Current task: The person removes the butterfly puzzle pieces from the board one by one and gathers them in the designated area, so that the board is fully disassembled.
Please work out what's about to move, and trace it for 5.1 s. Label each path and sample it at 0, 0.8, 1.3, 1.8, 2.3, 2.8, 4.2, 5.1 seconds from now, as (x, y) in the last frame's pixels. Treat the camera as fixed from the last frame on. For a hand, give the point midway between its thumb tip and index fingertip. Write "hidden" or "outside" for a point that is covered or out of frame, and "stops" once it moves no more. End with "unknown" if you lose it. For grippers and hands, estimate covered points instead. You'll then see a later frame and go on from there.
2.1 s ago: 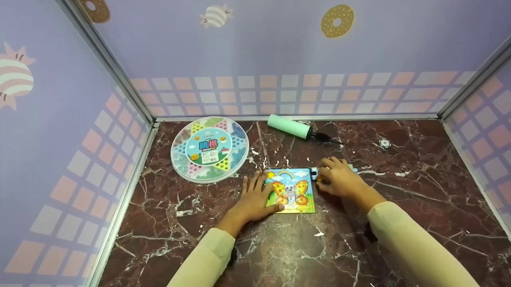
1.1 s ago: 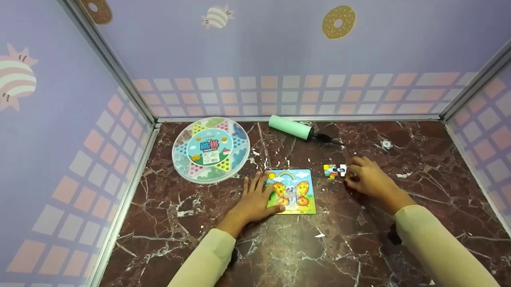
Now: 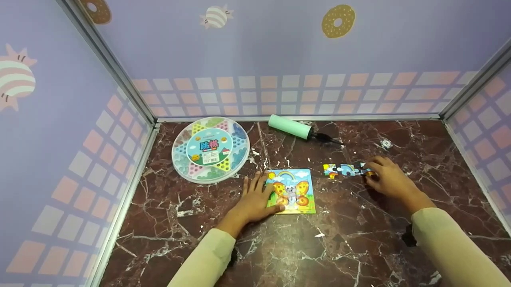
right hand: (361, 169) (360, 172) (359, 171) (359, 171) (359, 171) (352, 168) (315, 174) (286, 183)

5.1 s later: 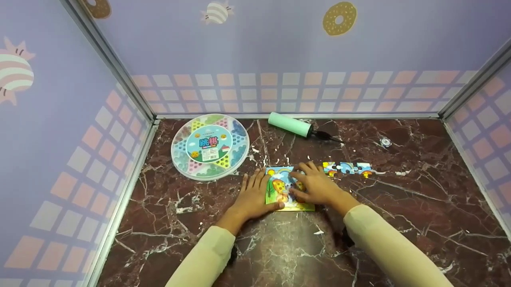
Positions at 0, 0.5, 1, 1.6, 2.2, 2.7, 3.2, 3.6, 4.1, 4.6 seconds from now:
right hand: (286, 180) (273, 184) (269, 186) (268, 186) stops

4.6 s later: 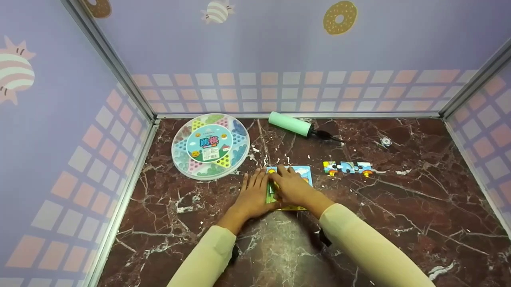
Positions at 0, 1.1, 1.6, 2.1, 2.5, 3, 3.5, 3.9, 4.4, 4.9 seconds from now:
puzzle piece with green grass and yellow wing: (274, 187) (272, 188) (272, 188) (275, 187) (284, 186) (300, 182) (315, 179) (325, 180) (333, 181) (334, 183)
right hand: (266, 188) (266, 189) (269, 190) (273, 189) (281, 184) (294, 178) (306, 175) (317, 175) (324, 177) (326, 179)

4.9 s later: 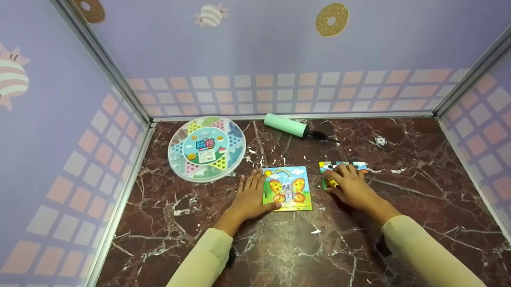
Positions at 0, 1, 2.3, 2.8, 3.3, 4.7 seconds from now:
right hand: (322, 179) (313, 175) (281, 182) stops

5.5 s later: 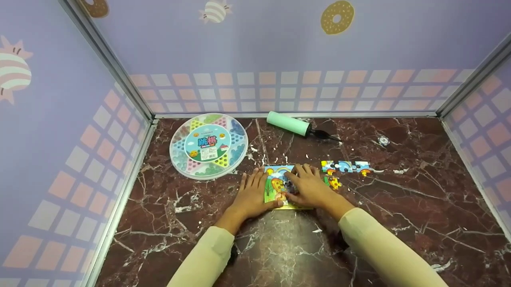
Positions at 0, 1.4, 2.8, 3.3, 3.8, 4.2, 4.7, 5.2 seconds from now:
puzzle piece with purple butterfly face: (290, 185) (305, 185) (351, 183) stops
right hand: (280, 181) (294, 179) (342, 177) (344, 178) (344, 179) (342, 177) (323, 175) (303, 177)

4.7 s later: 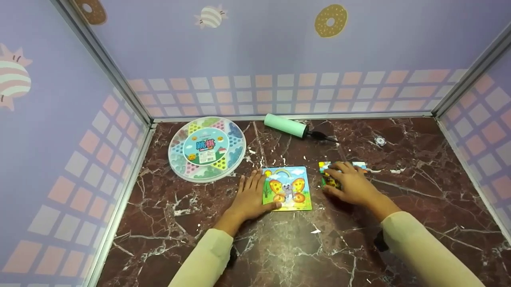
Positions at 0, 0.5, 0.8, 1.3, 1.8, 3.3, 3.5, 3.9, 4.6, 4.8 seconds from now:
puzzle piece with yellow spotted wing: (299, 187) (299, 187) (299, 187) (299, 187) (299, 186) (299, 186) (299, 186) (302, 184) (323, 181) (330, 181)
right hand: (320, 176) (301, 178) (294, 181) (289, 185) (291, 185) (291, 185) (292, 184) (295, 183) (318, 178) (324, 176)

